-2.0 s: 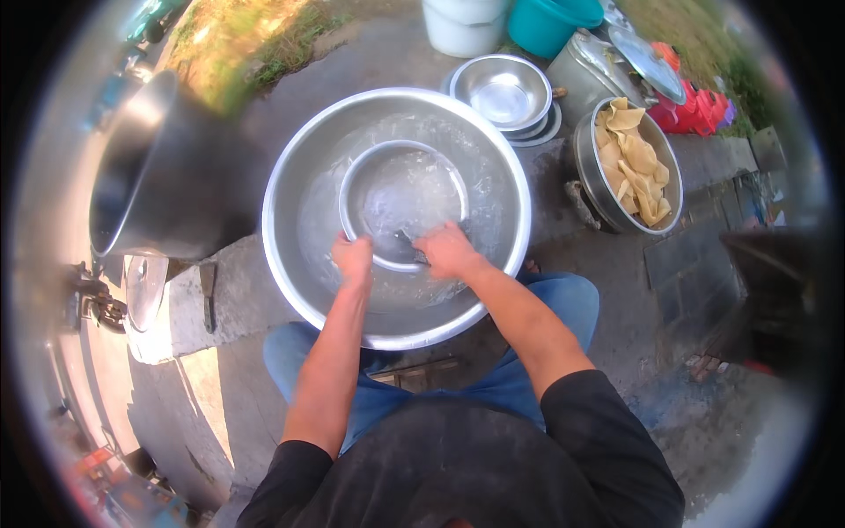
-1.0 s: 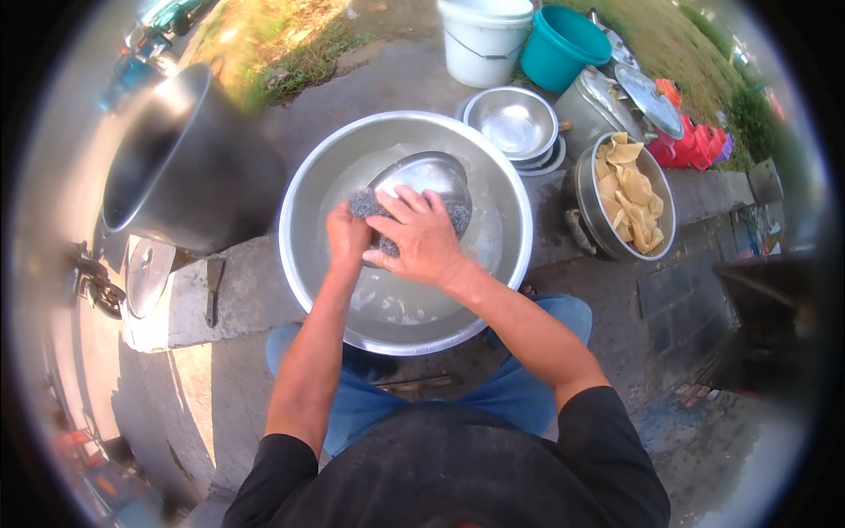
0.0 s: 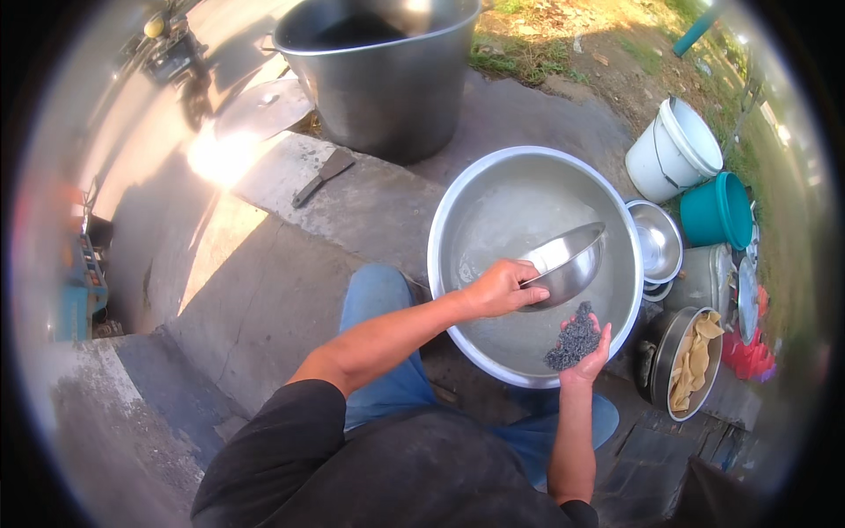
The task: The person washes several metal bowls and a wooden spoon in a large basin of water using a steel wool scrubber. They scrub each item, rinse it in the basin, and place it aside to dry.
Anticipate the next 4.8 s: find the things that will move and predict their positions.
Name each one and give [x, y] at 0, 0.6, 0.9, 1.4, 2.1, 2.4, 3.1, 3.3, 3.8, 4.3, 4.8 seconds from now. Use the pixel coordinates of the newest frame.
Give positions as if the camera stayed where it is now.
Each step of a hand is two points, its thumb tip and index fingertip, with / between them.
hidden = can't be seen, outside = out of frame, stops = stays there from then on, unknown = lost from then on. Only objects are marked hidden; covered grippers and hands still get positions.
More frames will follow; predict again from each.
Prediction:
small steel bowl: [560, 268] [452, 161] [298, 169] [253, 171] stops
steel wool scrubber: [574, 338] [564, 351] [540, 332] [536, 323] [529, 325] [529, 325] [529, 325] hidden hidden hidden hidden
wide steel bowl: [654, 243] [654, 243] [654, 243] [654, 243] [646, 242] [656, 248] [649, 226] [564, 192] [469, 182] [540, 216] [546, 206]
left hand: [543, 297]/[538, 290] [436, 205]/[429, 195] [295, 197]/[288, 194] [253, 203]/[246, 173] [258, 279]/[253, 263] [307, 208]/[308, 191] [581, 193]/[579, 162] [505, 147]/[498, 118] [395, 161]/[380, 146] [479, 190]/[465, 185] [503, 193]/[505, 192]
right hand: [611, 324]/[589, 313] [594, 329]/[580, 322] [548, 311]/[544, 312] [556, 302]/[562, 301] [643, 273]/[638, 276] [653, 277]/[650, 280] [654, 293]/[648, 290] [587, 270]/[581, 270] [515, 246]/[515, 258] [578, 276]/[576, 290] [585, 289]/[569, 295]

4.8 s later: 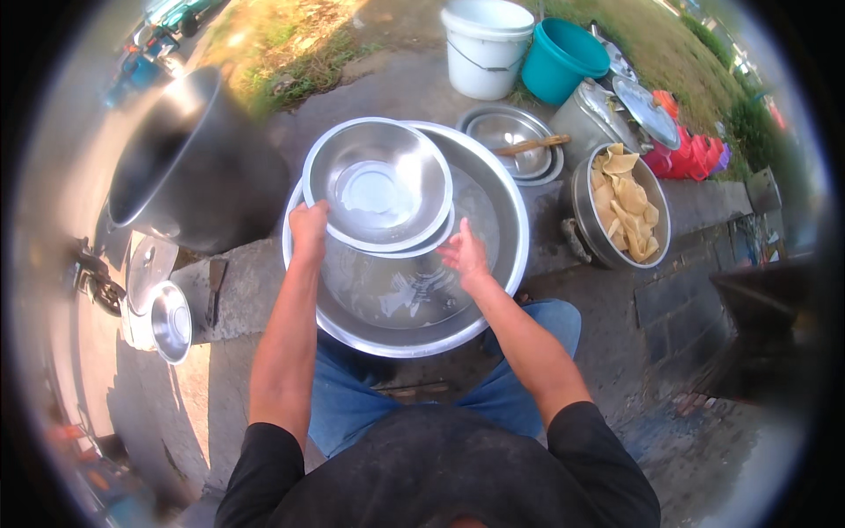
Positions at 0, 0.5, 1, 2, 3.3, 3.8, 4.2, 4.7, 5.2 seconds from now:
wide steel bowl: [376, 183] [327, 162] [315, 133] [260, 157] [303, 202] [399, 232] [404, 220] stops
medium steel bowl: [396, 224] [396, 224] [396, 224] [388, 199] [477, 143] [473, 126] [401, 136] [372, 116] [207, 242]
left hand: [325, 205]/[328, 203] [277, 189]/[279, 188] [262, 175]/[263, 169] [213, 218]/[216, 209] [263, 249]/[260, 241] [346, 250]/[333, 244] [438, 202]/[371, 149] [296, 189]/[313, 189] [241, 276]/[239, 253]
right hand: [459, 223]/[450, 239] [420, 315]/[420, 282] [432, 279]/[437, 265] [408, 255]/[411, 250] [560, 176]/[531, 174] [556, 150]/[527, 162] [480, 154]/[457, 163] [468, 138]/[443, 149] [304, 282]/[296, 262]

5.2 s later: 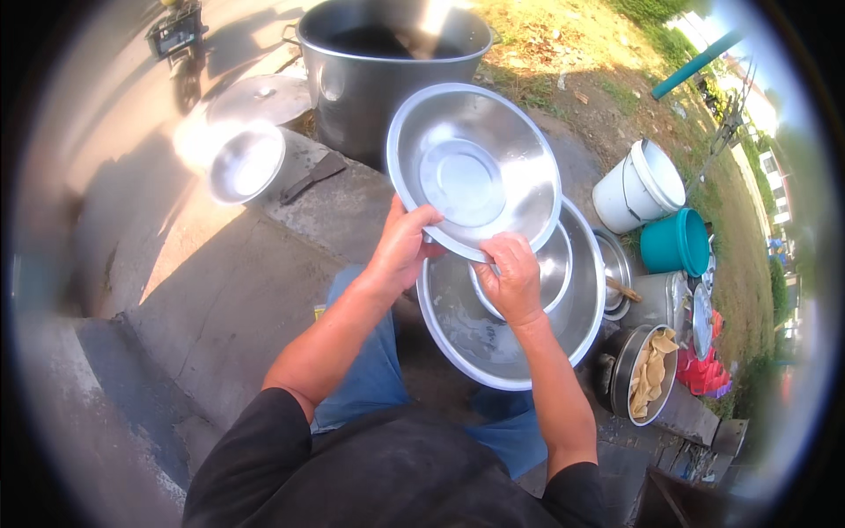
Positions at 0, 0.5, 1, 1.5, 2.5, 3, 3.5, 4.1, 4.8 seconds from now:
small steel bowl: [246, 162] [246, 162] [246, 162] [246, 162] [289, 164] [324, 182] [345, 190] stops
wide steel bowl: [535, 271] [535, 271] [535, 271] [535, 271] [535, 271] [541, 275] [524, 266] [496, 236] [519, 266]
medium steel bowl: [473, 172] [348, 170] [335, 183] [335, 190] [349, 196] stops
left hand: [437, 213]/[432, 188] [329, 216]/[333, 209] [315, 221]/[314, 218] [313, 220]/[316, 224] [249, 202]/[251, 198] [283, 197]/[281, 200] [480, 276]/[462, 269] [456, 261]/[452, 263] [474, 273]/[467, 281]
right hand: [473, 263]/[485, 245] [516, 286]/[531, 271] [520, 344]/[529, 338] [512, 343]/[520, 337] [508, 341]/[526, 322] [500, 315]/[501, 309] [484, 311]/[483, 301] [467, 324]/[482, 305] [481, 293]/[488, 297]

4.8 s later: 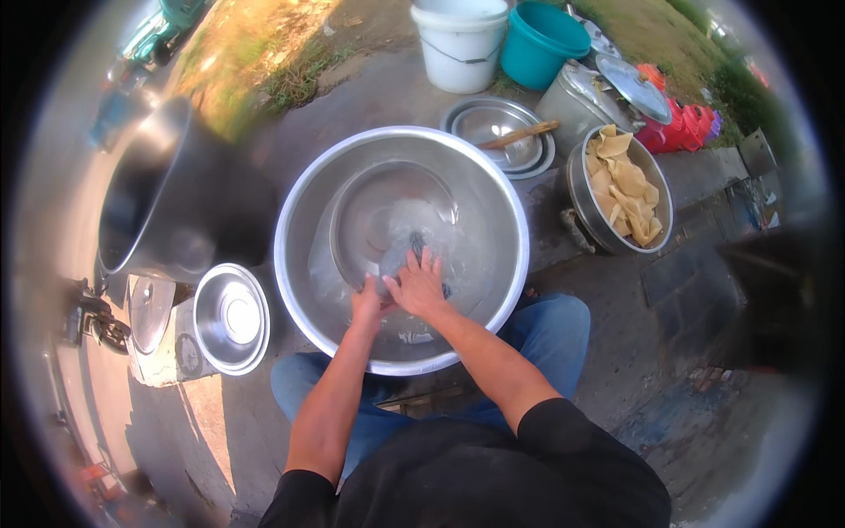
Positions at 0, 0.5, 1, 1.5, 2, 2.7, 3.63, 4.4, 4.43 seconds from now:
steel wool scrubber: [419, 251] [385, 279] [396, 286] [408, 263] [399, 271] [387, 282] [403, 271] [415, 267] [415, 267]
wide steel bowl: [395, 230] [410, 231] [415, 244] [416, 260] [418, 255] [417, 243] [405, 227] [395, 237] [392, 235]
left hand: [368, 273]/[377, 278] [370, 264]/[382, 274] [363, 265]/[366, 271] [346, 261]/[348, 265] [353, 254]/[354, 261] [356, 243]/[355, 253] [373, 270]/[363, 259] [357, 269]/[348, 261] [358, 271]/[349, 264]
right hand: [389, 282]/[404, 274] [403, 291]/[399, 266] [401, 312]/[408, 278] [405, 296]/[411, 263] [419, 252]/[425, 235] [387, 309]/[387, 278] [414, 293]/[414, 278] [437, 287]/[423, 275] [429, 292]/[416, 280]

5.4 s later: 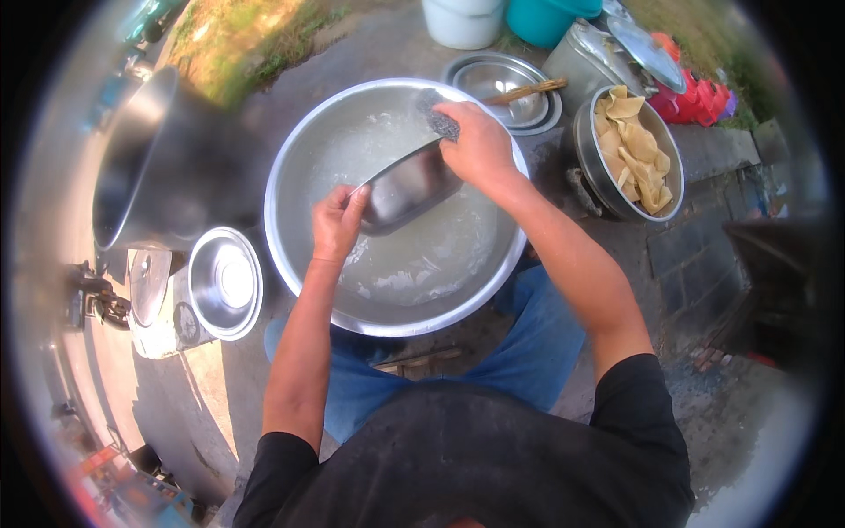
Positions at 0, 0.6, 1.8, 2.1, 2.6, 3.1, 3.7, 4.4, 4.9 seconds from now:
small steel bowl: [224, 282] [224, 282] [224, 282] [224, 282] [224, 282] [224, 282] [232, 277] [209, 275] [379, 201]
steel wool scrubber: [438, 116] hidden hidden hidden hidden [428, 214] stops
wide steel bowl: [409, 185] [387, 197] [428, 176] [404, 176] [384, 165] [400, 145] [485, 101] [389, 161] [398, 193]
medium steel bowl: [230, 285] [230, 285] [230, 285] [230, 285] [230, 285] [230, 285] [239, 276] [213, 266] [385, 196]
left hand: [368, 189]/[364, 200] [309, 205]/[339, 217] [384, 217]/[383, 219] [392, 220]/[395, 222] [355, 216]/[351, 210] [335, 196]/[321, 170] [226, 306]/[214, 323] [224, 326]/[223, 326] [317, 240]/[316, 239]
right hand: [448, 142]/[437, 117] [391, 137]/[393, 142] [459, 165]/[471, 163] [418, 227]/[421, 234] [431, 215]/[437, 218] [463, 144]/[484, 129] [545, 144]/[536, 142] [449, 193]/[447, 202] [450, 239]/[448, 241]

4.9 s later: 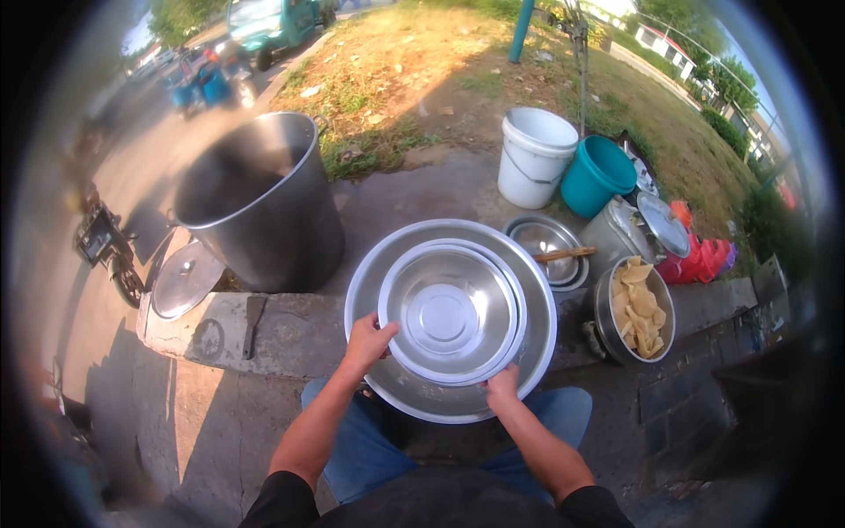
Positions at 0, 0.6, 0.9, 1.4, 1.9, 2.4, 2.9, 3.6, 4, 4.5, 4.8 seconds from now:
small steel bowl: [446, 314] [431, 307] [426, 297] [464, 290] [470, 297] [314, 263] [282, 326] [243, 333] [254, 329] [274, 323] [274, 323]
wide steel bowl: [458, 313] [513, 293] [544, 261] [489, 293] [478, 293] [323, 255] [288, 321] hidden hidden hidden hidden
medium steel bowl: [452, 312] [436, 305] [429, 295] [475, 288] [475, 293] [319, 258] [285, 323] hidden hidden hidden hidden
left hand: [395, 326]/[390, 325] [394, 332]/[395, 329] [392, 324]/[391, 321] [417, 318]/[416, 316] [432, 335]/[434, 328] [318, 318]/[319, 314] [287, 359]/[288, 357] [250, 363]/[255, 361] [246, 340]/[236, 337] [345, 309]/[329, 295] [345, 309]/[330, 296]
right hand: [488, 358]/[486, 360] [542, 315]/[550, 303] [582, 288]/[591, 265] [524, 326]/[527, 317] [539, 330]/[530, 318] [550, 328]/[523, 327] [541, 338]/[518, 341] [551, 324]/[524, 330] [592, 277]/[579, 283] [569, 269]/[558, 280] [570, 269]/[560, 281]

